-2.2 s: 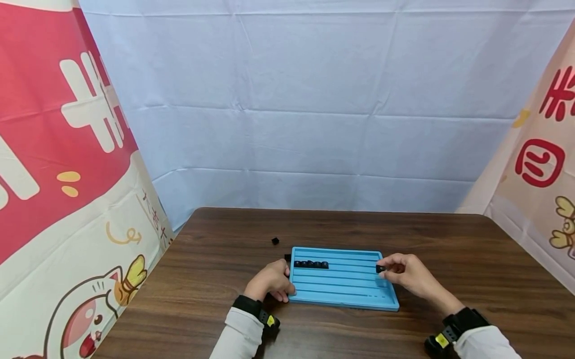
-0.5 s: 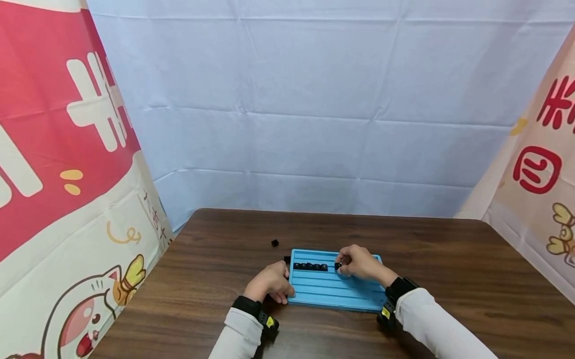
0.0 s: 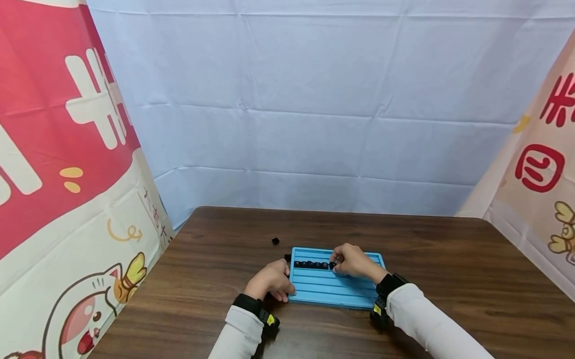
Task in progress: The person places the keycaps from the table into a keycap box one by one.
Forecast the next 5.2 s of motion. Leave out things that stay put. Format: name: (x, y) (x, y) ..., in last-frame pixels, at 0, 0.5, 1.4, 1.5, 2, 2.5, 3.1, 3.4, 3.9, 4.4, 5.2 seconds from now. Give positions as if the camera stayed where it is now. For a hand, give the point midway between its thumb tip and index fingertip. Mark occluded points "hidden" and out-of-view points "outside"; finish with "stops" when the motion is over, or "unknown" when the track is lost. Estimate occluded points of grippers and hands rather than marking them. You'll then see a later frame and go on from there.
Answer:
left hand: (298, 284) (299, 285) (300, 284) (300, 284) (300, 284) (300, 281) (293, 268) (291, 271) (286, 283) (281, 294) (279, 293)
right hand: (339, 266) (338, 266) (338, 264) (339, 263) (344, 264) (352, 267) (362, 267) (366, 269) (378, 272) (393, 276) (400, 286)

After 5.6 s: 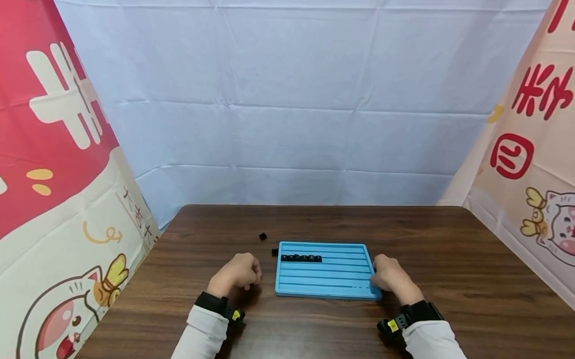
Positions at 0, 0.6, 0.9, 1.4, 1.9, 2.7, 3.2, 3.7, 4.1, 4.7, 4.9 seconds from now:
black keycap: hidden (256, 271) (258, 269) (262, 264) (270, 260) (279, 259) (278, 262) (281, 261) (287, 259) (300, 257) (299, 257)
left hand: (265, 280) (264, 276) (267, 271) (273, 267) (286, 265) (291, 262) (290, 265) (290, 264) (296, 261) (309, 261) (309, 261)

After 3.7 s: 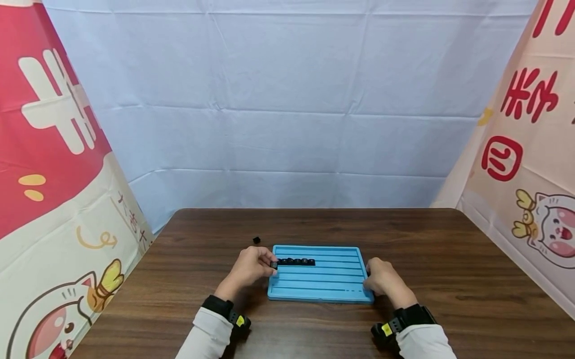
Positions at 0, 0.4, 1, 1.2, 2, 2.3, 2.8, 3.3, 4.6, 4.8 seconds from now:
black keycap: (274, 264) (280, 263) (293, 261) (293, 260) (295, 256) (301, 255) (311, 256) (317, 258) (321, 262) (321, 262)
left hand: (283, 267) (289, 264) (302, 264) (302, 264) (304, 258) (310, 257) (320, 258) (325, 259) (329, 264) (328, 263)

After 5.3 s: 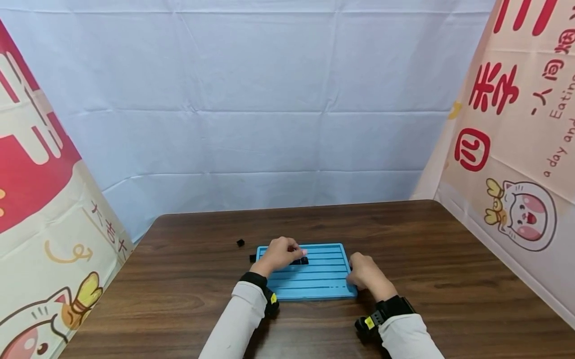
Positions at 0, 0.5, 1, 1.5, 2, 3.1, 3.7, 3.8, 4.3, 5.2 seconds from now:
left hand: (310, 253) (302, 245) (297, 248) (299, 247) (298, 249) (275, 246) (265, 250) (265, 251) (263, 256) (259, 255)

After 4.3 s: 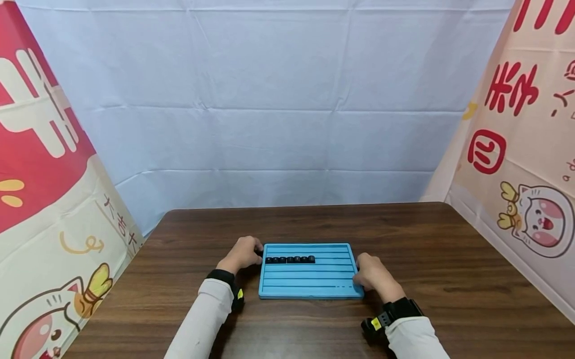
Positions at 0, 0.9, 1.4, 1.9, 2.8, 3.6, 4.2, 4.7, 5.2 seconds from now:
black keycap: (259, 252) (257, 252) (254, 245) (257, 245) (259, 248) (263, 248) (264, 249) (267, 250) (271, 250)

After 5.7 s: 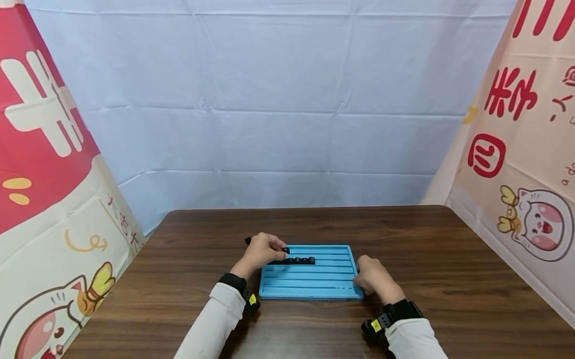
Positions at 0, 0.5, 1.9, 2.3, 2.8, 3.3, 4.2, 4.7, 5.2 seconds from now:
black keycap: (286, 250) (298, 255) (321, 257) (320, 260) stops
left hand: (293, 252) (306, 255) (330, 258) (328, 262) (327, 263) (327, 255) (313, 246) (293, 238) (276, 236)

